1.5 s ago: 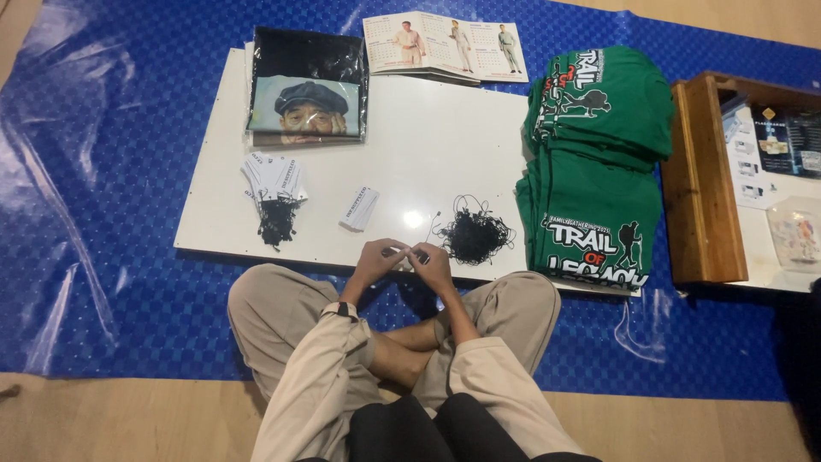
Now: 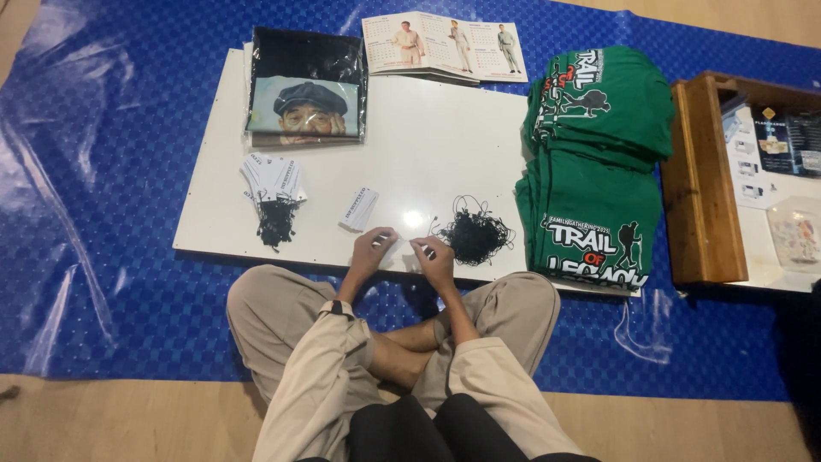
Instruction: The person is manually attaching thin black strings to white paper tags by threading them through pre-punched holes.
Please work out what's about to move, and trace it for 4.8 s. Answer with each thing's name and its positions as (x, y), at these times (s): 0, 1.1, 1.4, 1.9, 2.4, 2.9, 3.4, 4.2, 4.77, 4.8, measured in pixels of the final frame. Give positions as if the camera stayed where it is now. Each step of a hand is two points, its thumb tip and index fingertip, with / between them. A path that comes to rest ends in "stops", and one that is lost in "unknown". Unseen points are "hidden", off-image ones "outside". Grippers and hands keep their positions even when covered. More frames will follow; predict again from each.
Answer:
white paper tag: (389, 255) (379, 243) (390, 247) (394, 255) (401, 260) (407, 259) stops
thin black string: (403, 243) (414, 230) (412, 233) (410, 242) (411, 246) stops
left hand: (398, 234)/(395, 231) (384, 222)/(381, 221) (385, 225)/(384, 224) (397, 232)/(394, 232) (406, 243)/(405, 234) (408, 248)/(405, 236) stops
right hand: (410, 242)/(411, 241) (448, 230)/(449, 229) (442, 233)/(441, 228) (426, 238)/(426, 237) (419, 241)/(417, 239) (417, 243)/(417, 245) (413, 245)/(416, 241) stops

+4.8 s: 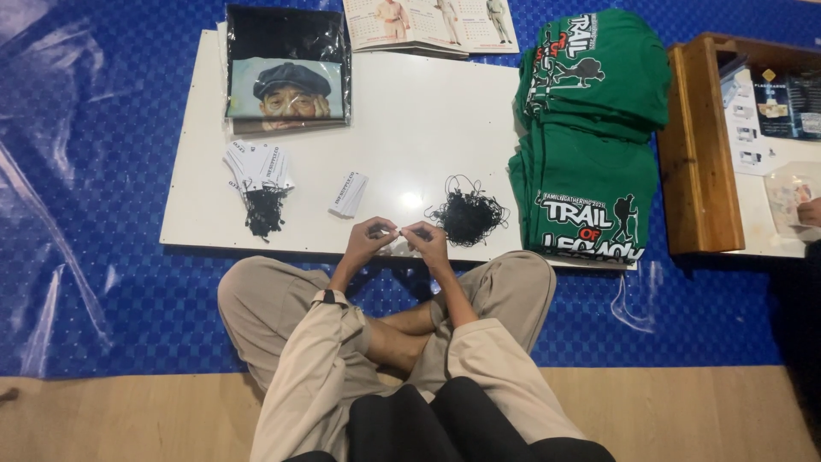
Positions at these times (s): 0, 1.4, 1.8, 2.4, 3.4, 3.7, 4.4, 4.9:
white paper tag: (396, 244) (305, 183) (276, 166) (278, 172) stops
thin black string: (399, 232) (302, 162) (257, 186) (268, 193) hidden hidden hidden hidden
thin black string: hidden hidden hidden (469, 199) (391, 237) (382, 233) (393, 233) (409, 224)
left hand: (401, 235)/(397, 225) (300, 155)/(296, 153) (264, 189)/(260, 187) (280, 202)/(268, 194) (390, 245)/(391, 231) (382, 237)/(383, 230) (383, 239)/(381, 233) (384, 243)/(375, 239)
right hand: (400, 230)/(402, 229) (406, 232)/(407, 224) (457, 204)/(457, 197) (472, 199)/(472, 196) (397, 237)/(391, 227) (392, 248)/(380, 225) (405, 232)/(398, 211) (447, 204)/(447, 196)

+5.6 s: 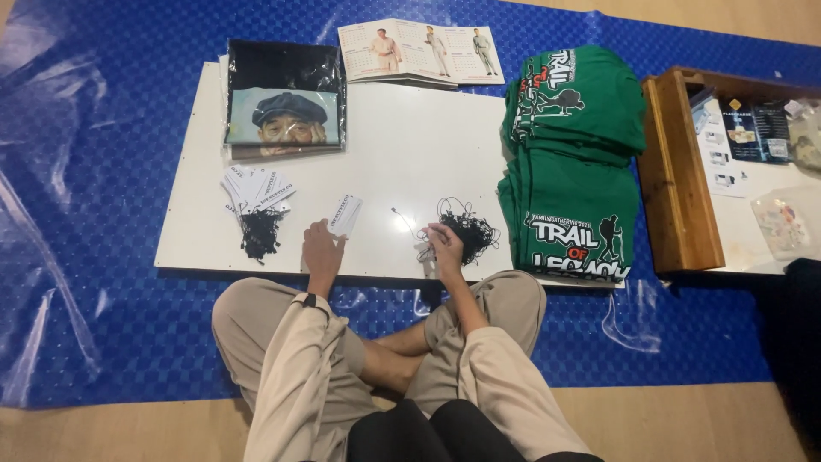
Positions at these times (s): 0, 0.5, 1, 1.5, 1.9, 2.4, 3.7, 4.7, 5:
white paper tag: (345, 214) (345, 214) (348, 213) (357, 208) (366, 218) (375, 246) (388, 267) stops
left hand: (343, 237)/(326, 222) (342, 235)/(328, 225) (340, 231)/(331, 219) (337, 222)/(336, 205) (346, 223)/(340, 212) (361, 229)/(361, 225) (387, 248)/(388, 245) stops
right hand: (428, 232)/(428, 225) (426, 229)/(426, 225) (426, 228)/(426, 226) (421, 231)/(423, 227) (423, 231)/(423, 227) (411, 237)/(413, 235) (391, 255)/(392, 250) stops

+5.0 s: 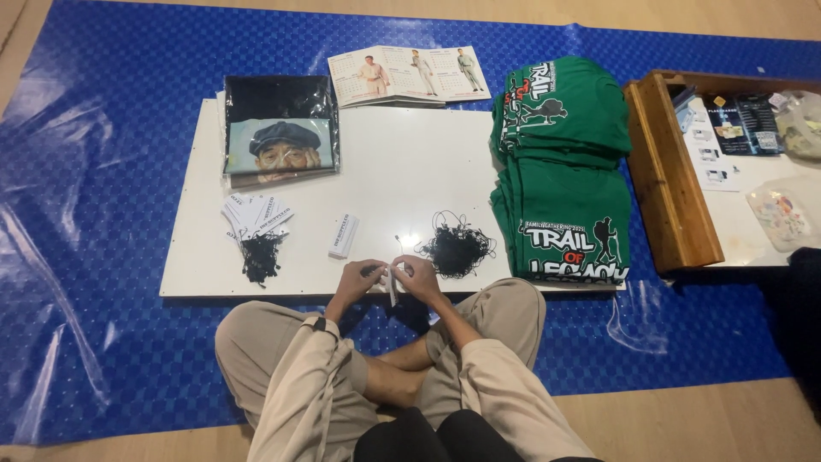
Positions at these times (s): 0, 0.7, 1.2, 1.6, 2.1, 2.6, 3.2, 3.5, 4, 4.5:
white paper tag: (391, 285) (382, 271) (371, 258) (363, 260) (375, 272) (379, 279) (380, 285) (381, 282) (386, 278) (388, 277)
thin black string: (396, 253) (387, 255) (393, 246) (392, 245) (395, 257) (394, 264) stops
left hand: (387, 267)/(389, 264) (377, 256)/(374, 254) (361, 249)/(360, 252) (352, 248)/(353, 251) (365, 251)/(364, 253) (376, 259)/(376, 257) (367, 250)/(366, 250) (379, 254)/(379, 252) (387, 260)/(383, 255) (389, 265)/(386, 259)
right hand: (389, 267)/(390, 263) (398, 256)/(398, 252) (416, 243)/(418, 241) (421, 241)/(423, 240) (421, 242)/(417, 240) (415, 245)/(408, 244) (402, 254)/(401, 253) (398, 256)/(397, 253) (395, 259)/(395, 256) (392, 262)/(393, 264)

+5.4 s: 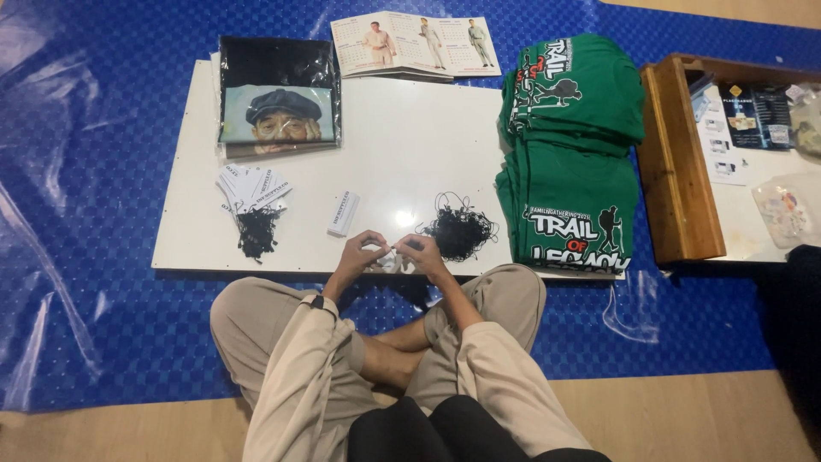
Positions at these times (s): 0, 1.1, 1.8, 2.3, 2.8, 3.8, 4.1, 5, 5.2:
white paper tag: (389, 259) (386, 262) (372, 251) (280, 192) (271, 193) (277, 194) stops
thin black string: (391, 249) (388, 249) (374, 239) (281, 173) (258, 215) hidden hidden hidden hidden
thin black string: hidden hidden hidden hidden hidden (468, 211) (471, 212) (385, 249) (385, 251)
left hand: (390, 247)/(384, 239) (394, 253)/(389, 246) (373, 235)/(370, 237) (286, 172)/(279, 168) (262, 223)/(255, 219) (346, 235)/(348, 223) (348, 237)/(352, 227) (381, 251)/(382, 236) (381, 254)/(380, 248)
right hand: (394, 245)/(395, 246) (391, 245)/(390, 238) (381, 268)/(379, 263) (390, 250)/(390, 247) (392, 248)/(390, 244) (466, 212)/(470, 207) (464, 211)/(468, 209) (390, 250)/(386, 244) (387, 254)/(386, 246)

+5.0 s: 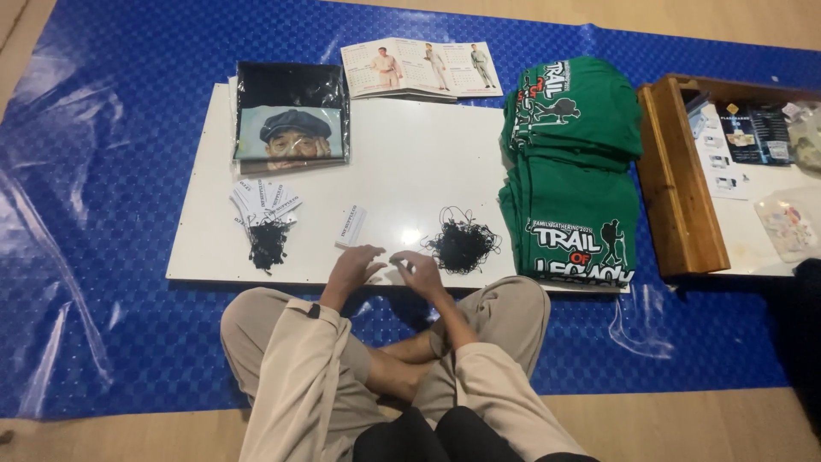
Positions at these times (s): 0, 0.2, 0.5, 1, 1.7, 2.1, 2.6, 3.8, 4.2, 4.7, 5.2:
thin black string: (387, 262) (387, 264) (386, 262) (390, 245) (408, 260) (409, 258) (412, 261) stops
left hand: (384, 264)/(385, 250) (383, 267)/(383, 262) (381, 264)/(378, 259) (350, 251)/(348, 249) (412, 343)/(392, 347) (410, 366)/(382, 365) (410, 382)/(371, 381) (355, 270)/(353, 259) (350, 250)/(346, 237) (347, 249)/(346, 243) (336, 244)/(335, 243)
right hand: (392, 263)/(388, 257) (390, 267)/(388, 259) (395, 265)/(391, 259) (430, 246)/(426, 242) (437, 251)/(432, 249) (443, 254)/(433, 250) (440, 248)/(437, 245) (408, 246)/(411, 243) (423, 242)/(424, 238) stops

